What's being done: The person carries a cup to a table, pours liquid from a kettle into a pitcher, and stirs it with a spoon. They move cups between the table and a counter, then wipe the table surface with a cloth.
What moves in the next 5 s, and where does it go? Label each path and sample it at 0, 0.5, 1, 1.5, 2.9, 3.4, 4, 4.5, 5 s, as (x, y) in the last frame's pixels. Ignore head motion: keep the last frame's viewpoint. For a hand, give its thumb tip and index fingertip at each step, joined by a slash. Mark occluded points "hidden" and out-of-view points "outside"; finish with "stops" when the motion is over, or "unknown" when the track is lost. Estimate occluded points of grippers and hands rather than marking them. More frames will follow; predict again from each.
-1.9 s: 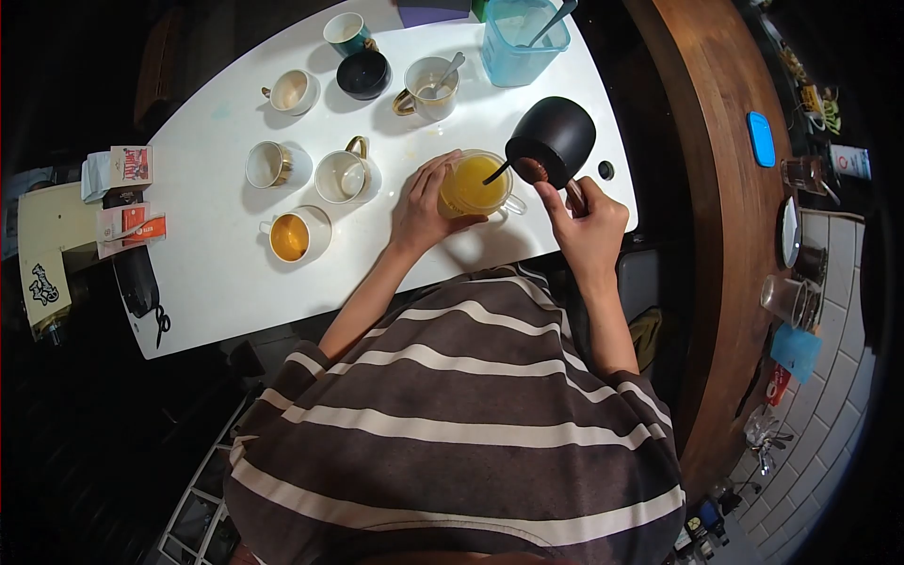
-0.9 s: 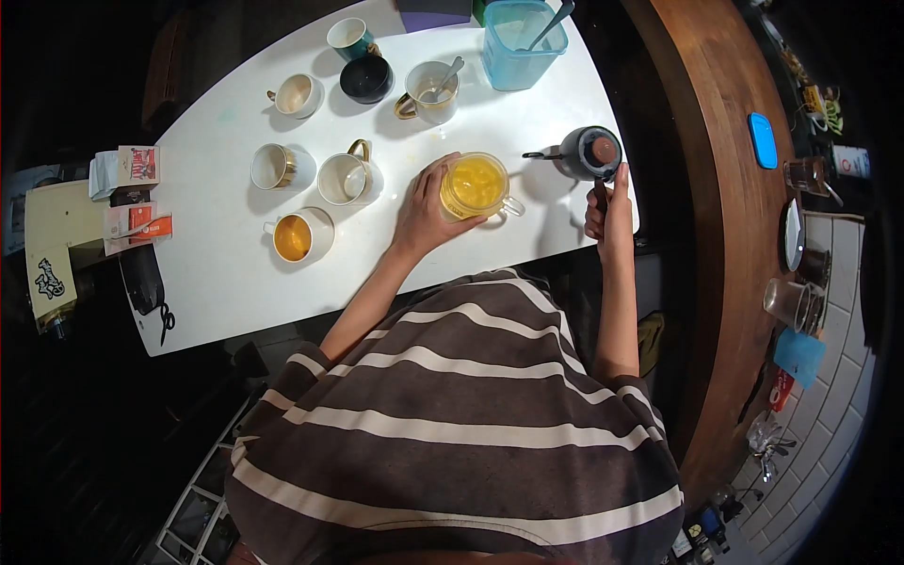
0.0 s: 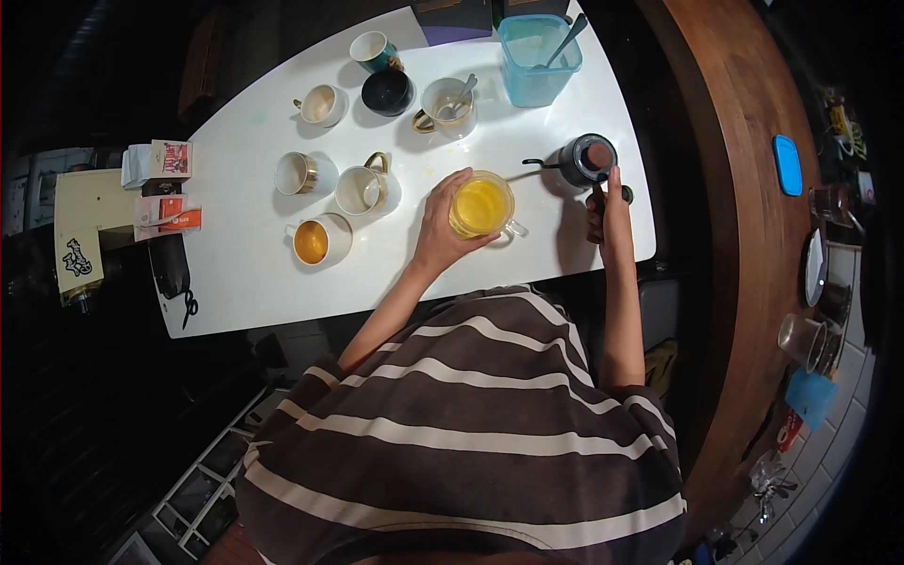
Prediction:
glass pitcher: (482, 205) (473, 209) (461, 215) (456, 218) (462, 213) (464, 213) (464, 208) (466, 209) (471, 212)
metal spoon: (460, 95) (460, 95) (462, 91) (464, 97) (472, 214) (467, 216) (475, 206) (472, 212) (716, 517)
left hand: (498, 231)/(469, 172) (490, 231)/(455, 175) (475, 238)/(439, 186) (468, 242)/(434, 189) (478, 234)/(452, 179) (477, 234)/(452, 179) (482, 232)/(448, 176) (485, 235)/(448, 176) (475, 241)/(451, 177)
right hand: (616, 164)/(596, 206) (625, 167)/(636, 195) (446, 90)/(489, 99) (458, 72)/(489, 84) (480, 221)/(477, 210) (473, 215)/(476, 206) (482, 197)/(493, 200) (481, 202)/(504, 203) (499, 223)/(500, 232)

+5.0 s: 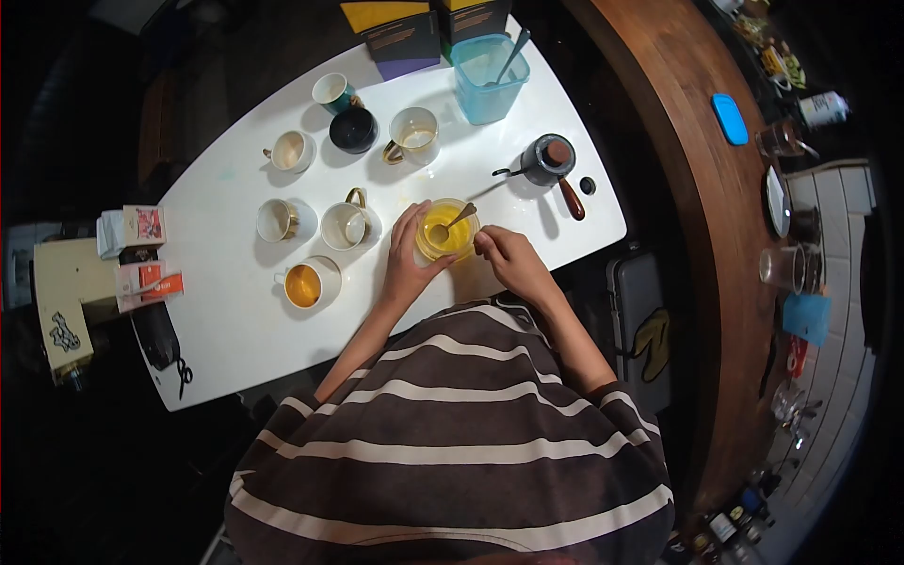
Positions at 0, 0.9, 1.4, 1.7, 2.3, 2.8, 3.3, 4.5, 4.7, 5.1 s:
glass pitcher: (448, 230) (676, 401) (752, 457) (749, 454) stops
white mug with orange interior: (311, 282) (311, 282) (311, 282) (311, 282) (311, 282) (311, 282) (311, 282) (316, 278) (309, 288) (397, 340)
white mug with gold trim: (350, 226) (350, 226) (350, 226) (350, 226) (350, 226) (350, 226) (350, 226) (348, 227) (357, 244) (564, 393)
left hand: (457, 256)/(424, 200) (647, 392)/(668, 334) (697, 406)/(706, 396) (702, 408)/(705, 407) (686, 418)/(683, 416) (687, 413)/(686, 410) (574, 411)/(560, 410) (341, 289)/(291, 270) (336, 299)/(294, 273) (421, 367)/(389, 314)
right hand: (477, 233)/(479, 243) (700, 427)/(684, 429) (756, 474)/(743, 483) (752, 470)/(741, 474) (747, 470)/(736, 472) (737, 512)/(729, 511) (633, 437)/(628, 440) (329, 254)/(346, 211) (335, 270)/(363, 224) (525, 406)/(586, 384)

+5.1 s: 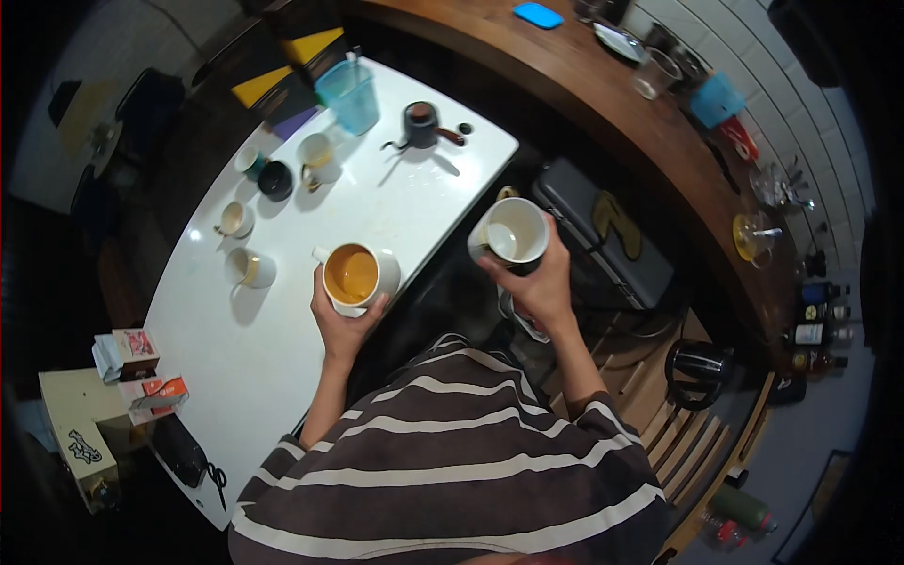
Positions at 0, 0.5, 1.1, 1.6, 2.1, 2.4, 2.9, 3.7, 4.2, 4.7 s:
white mug with orange interior: (357, 277) (584, 93) (611, 53) (604, 53) stops
white mug with gold trim: (511, 234) (710, 177) (696, 116) (690, 111) stops
left hand: (388, 290)/(341, 257) (600, 115)/(570, 70) (622, 64)/(607, 38) (615, 63)/(599, 41) (614, 62)/(588, 28) (608, 59)/(575, 21) (492, 191)/(445, 158) (264, 270)/(227, 286) (267, 260)/(236, 262) (275, 249)/(239, 242)
right hand: (482, 257)/(517, 209) (698, 181)/(716, 168) (686, 111)/(705, 107) (679, 106)/(697, 104) (676, 106)/(694, 102) (685, 128)/(708, 124) (636, 182)/(634, 165) (326, 182)/(339, 137) (310, 169)/(323, 129) (318, 189)/(322, 122)

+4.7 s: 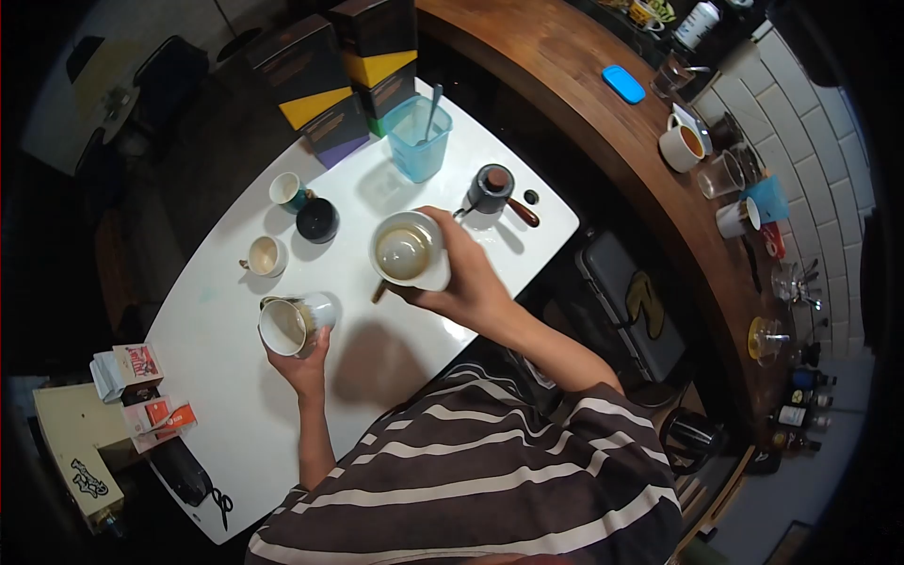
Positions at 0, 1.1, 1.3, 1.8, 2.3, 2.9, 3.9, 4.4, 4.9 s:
white mug with gold trim: (294, 322) (608, 77) stops
white mug with gold trim: (410, 251) (670, 86) (670, 90) (664, 93) (666, 94) hidden (666, 97) stops
small cream cup: (266, 256) (266, 256) (266, 256) (266, 256) (266, 256) (266, 256) (265, 254) (300, 272) (607, 206)
black cup: (316, 219) (316, 219) (316, 219) (316, 219) (316, 219) (316, 219) (314, 220) (426, 299) (722, 297)
left hand: (327, 322)/(280, 305) (627, 96)/(599, 67) (627, 96)/(600, 65) (628, 96)/(602, 62) (637, 148)/(621, 118) (399, 199)/(380, 199) (285, 243)/(247, 256) (327, 271)/(281, 257) (621, 233)/(597, 179)
right hand: (405, 292)/(418, 208) (674, 89)/(682, 61) (671, 95)/(677, 69) (665, 99)/(671, 74) (668, 102)/(673, 63) (688, 144)/(686, 119) (309, 241)/(322, 200) (424, 334)/(433, 260) (706, 307)/(739, 274)

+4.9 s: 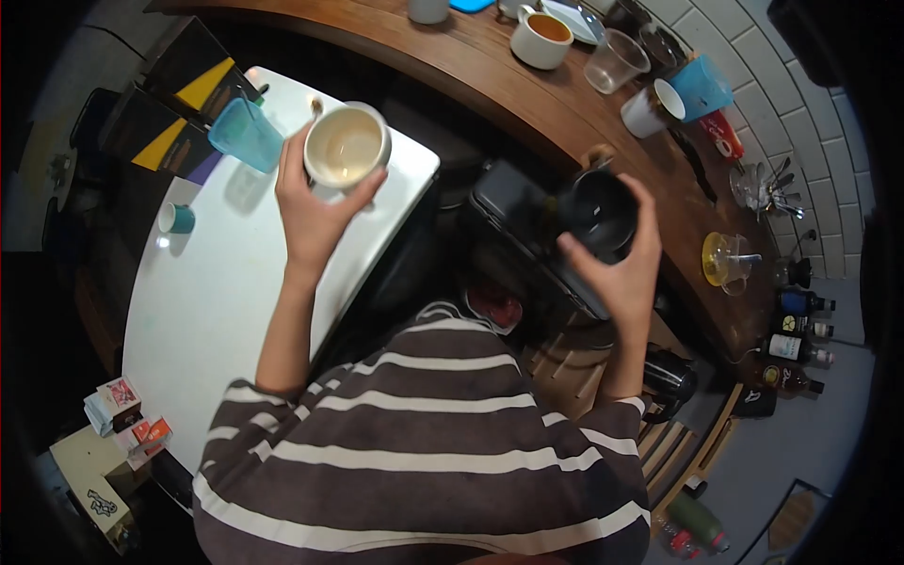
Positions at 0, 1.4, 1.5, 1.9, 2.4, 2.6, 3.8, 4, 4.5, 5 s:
small cream cup: (347, 147) (479, 32) stops
black cup: (599, 215) (685, 157) stops
clear plastic cup: (616, 62) (616, 62) (616, 62) (616, 62) (616, 62) (616, 62) (602, 46) stops
left hand: (382, 170)/(329, 122) (505, 44)/(466, 20) (504, 42)/(460, 14) (504, 42)/(465, 16) (505, 48)/(447, 11) (513, 54)/(449, 14) (490, 53)/(457, 21) (490, 52)/(458, 20) (497, 61)/(446, 23) (502, 129)/(497, 112)
right hand: (566, 234)/(621, 176) (685, 148)/(721, 133) (679, 130)/(713, 108) (655, 106)/(676, 88) (654, 103)/(674, 80) (672, 93)/(697, 72) (608, 48)/(595, 5) (606, 46)/(596, 6) (667, 52)/(680, 3) (687, 173)/(728, 165)

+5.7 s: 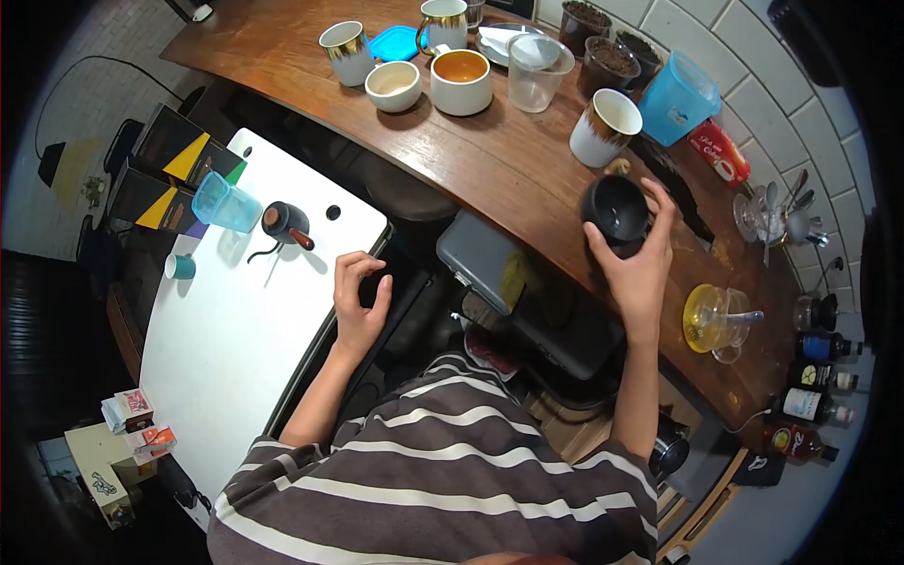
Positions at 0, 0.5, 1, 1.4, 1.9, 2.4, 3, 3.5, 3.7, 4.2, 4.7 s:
black cup: (616, 210) (525, 138) (524, 131) stops
teal cup with white interior: (179, 267) (179, 267) (179, 267) (179, 267) (179, 267) (179, 267) (169, 277) (224, 337) (271, 346) (562, 214) (584, 177)
left hand: (386, 273)/(379, 261) (368, 299)/(363, 291) (345, 303)/(342, 299) (342, 306)/(339, 299) (287, 310)/(282, 308) (191, 294)/(173, 299) (181, 270)/(166, 270) (247, 346)/(221, 313) (299, 356)/(267, 315) (368, 344)/(323, 282) (349, 324)/(343, 322)
right hand: (596, 222)/(646, 178) (502, 149)/(541, 103) (500, 141)/(537, 96) (512, 147)/(526, 93) (419, 206)/(419, 167) (246, 346)/(241, 333) (233, 349)/(231, 333) (229, 374)/(226, 317) (275, 371)/(268, 316) (537, 227)/(591, 191) (571, 182)/(608, 160)

